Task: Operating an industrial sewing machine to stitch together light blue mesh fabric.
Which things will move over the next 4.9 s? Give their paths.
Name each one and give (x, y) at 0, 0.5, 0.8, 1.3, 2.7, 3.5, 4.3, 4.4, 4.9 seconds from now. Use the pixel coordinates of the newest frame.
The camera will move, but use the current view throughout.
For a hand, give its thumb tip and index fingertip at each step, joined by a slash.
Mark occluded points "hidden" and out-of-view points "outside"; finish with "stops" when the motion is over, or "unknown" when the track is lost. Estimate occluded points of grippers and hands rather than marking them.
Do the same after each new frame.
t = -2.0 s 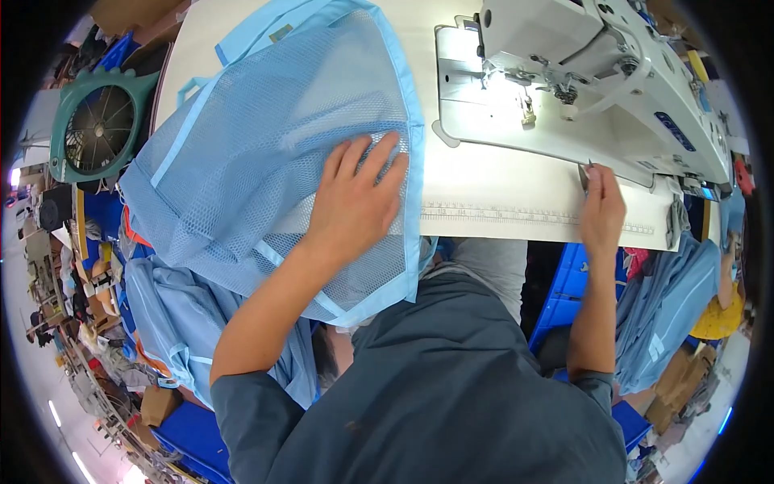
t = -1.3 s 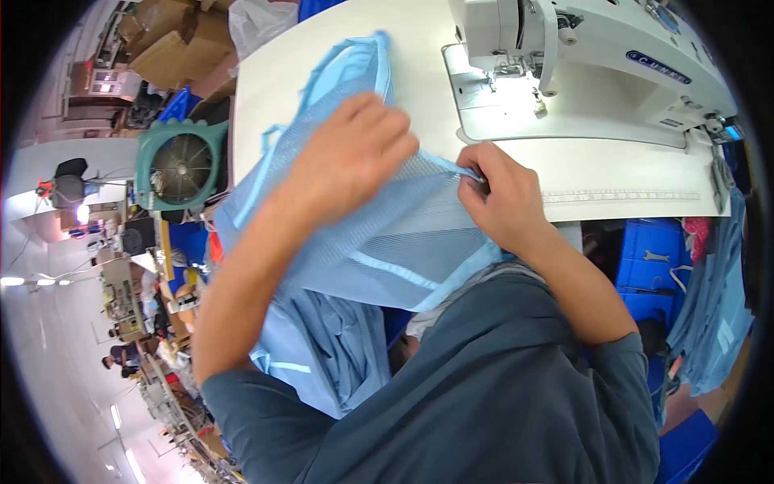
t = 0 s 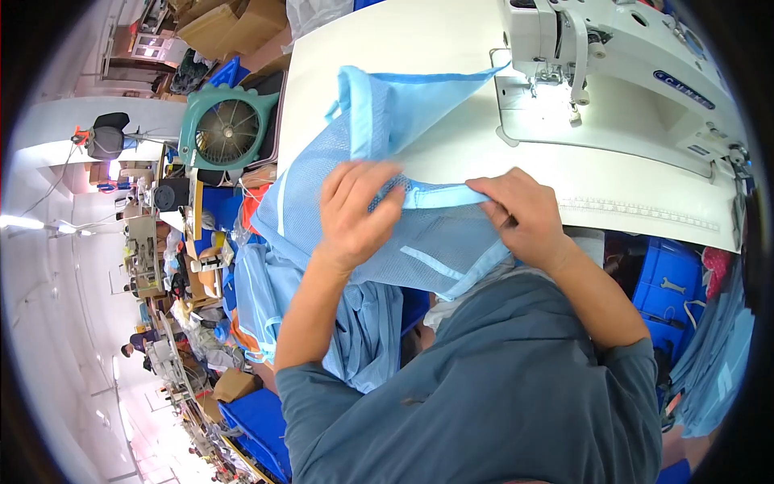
light blue mesh garment: (381, 200) (430, 213) (424, 211) stops
blue-handled thread snips: hidden (531, 139) (495, 163) (467, 165) hidden (469, 165) (478, 135) (480, 148) (471, 158)
left hand: (395, 191)/(395, 194) (440, 156)/(447, 155) (434, 150)/(440, 154) stops
right hand: (486, 206)/(475, 180) (505, 130)/(514, 126) (485, 170)/(494, 162) (458, 179)/(463, 134) (463, 170)/(457, 135) (466, 175)/(460, 134) (468, 150)/(475, 106) (463, 165)/(475, 129) (459, 170)/(476, 158)

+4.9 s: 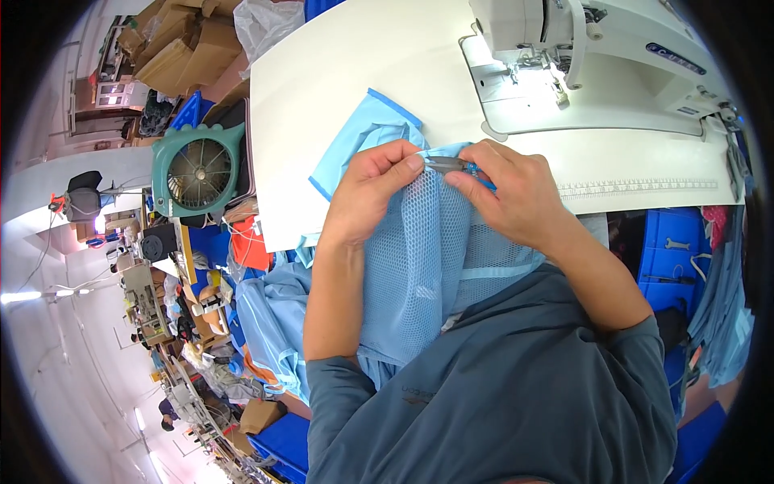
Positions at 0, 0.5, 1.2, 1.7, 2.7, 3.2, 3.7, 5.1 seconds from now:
blue-handled thread snips: (462, 167) (481, 150) (473, 174) (473, 173) (465, 164) (469, 170) (473, 170) (478, 172)
right hand: (452, 183)/(468, 165) (462, 162)/(475, 154) (463, 188)/(466, 156) (464, 186)/(469, 159) (452, 178)/(462, 150) (459, 185)/(466, 156) (459, 184)/(467, 157) (466, 185)/(474, 160)

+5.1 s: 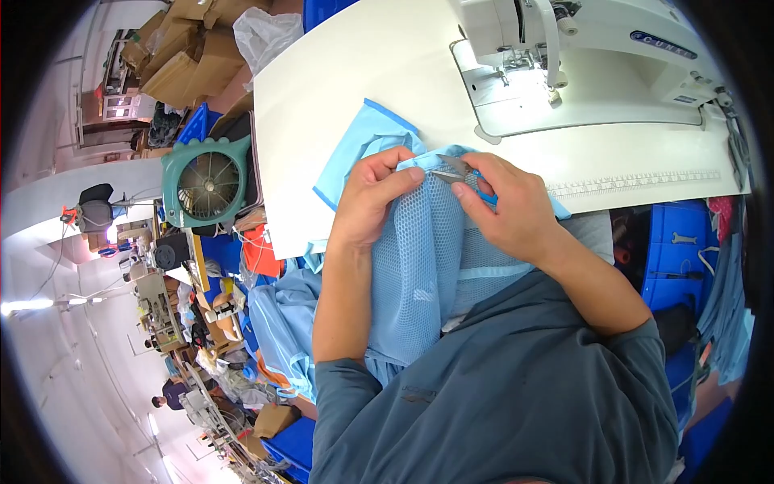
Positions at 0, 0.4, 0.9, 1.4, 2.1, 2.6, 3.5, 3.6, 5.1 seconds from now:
blue-handled thread snips: (469, 177) (470, 176) (466, 176) (468, 176) (473, 170) (450, 166) (470, 174) (467, 171) (456, 173)
left hand: (420, 170)/(422, 172) (420, 169)/(422, 172) (417, 165)/(422, 170) (419, 167)/(424, 171) (423, 165)/(428, 170) (426, 167)/(431, 172) (409, 154)/(419, 166) (407, 152)/(417, 164) (399, 154)/(410, 164)
right hand: (458, 190)/(465, 164) (458, 187)/(466, 162) (456, 189)/(465, 166) (455, 189)/(467, 164) (452, 180)/(461, 158) (441, 174)/(447, 162) (451, 187)/(475, 170) (455, 186)/(473, 164) (442, 188)/(458, 171)

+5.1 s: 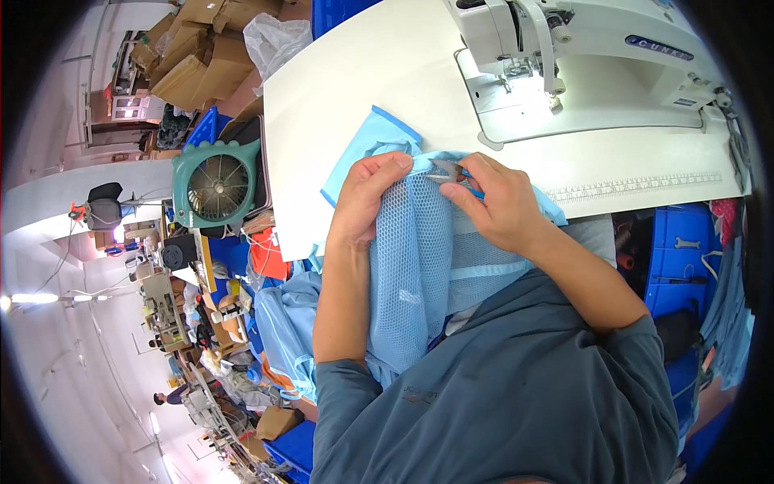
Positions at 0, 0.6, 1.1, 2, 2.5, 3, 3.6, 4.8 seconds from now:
light blue mesh garment: (415, 244) (414, 243) (416, 262) (376, 324) (375, 315) (353, 336) (364, 302) (358, 288)
blue-handled thread snips: (458, 177) (460, 168) (498, 163) (476, 334) (474, 334) (414, 400) (438, 164) (465, 176)
left hand: (404, 158)/(414, 168) (379, 150)/(410, 163) (406, 218)/(403, 210) (336, 289)/(338, 304) (335, 283)/(335, 293) (297, 313)/(286, 313) (250, 240)/(270, 245) (266, 341)/(258, 330)
right hand: (445, 191)/(461, 175) (446, 182)/(465, 170) (487, 186)/(496, 185) (480, 306)/(440, 306) (479, 302)/(436, 301) (422, 378)/(375, 387) (414, 196)/(431, 199) (448, 200)/(463, 204)

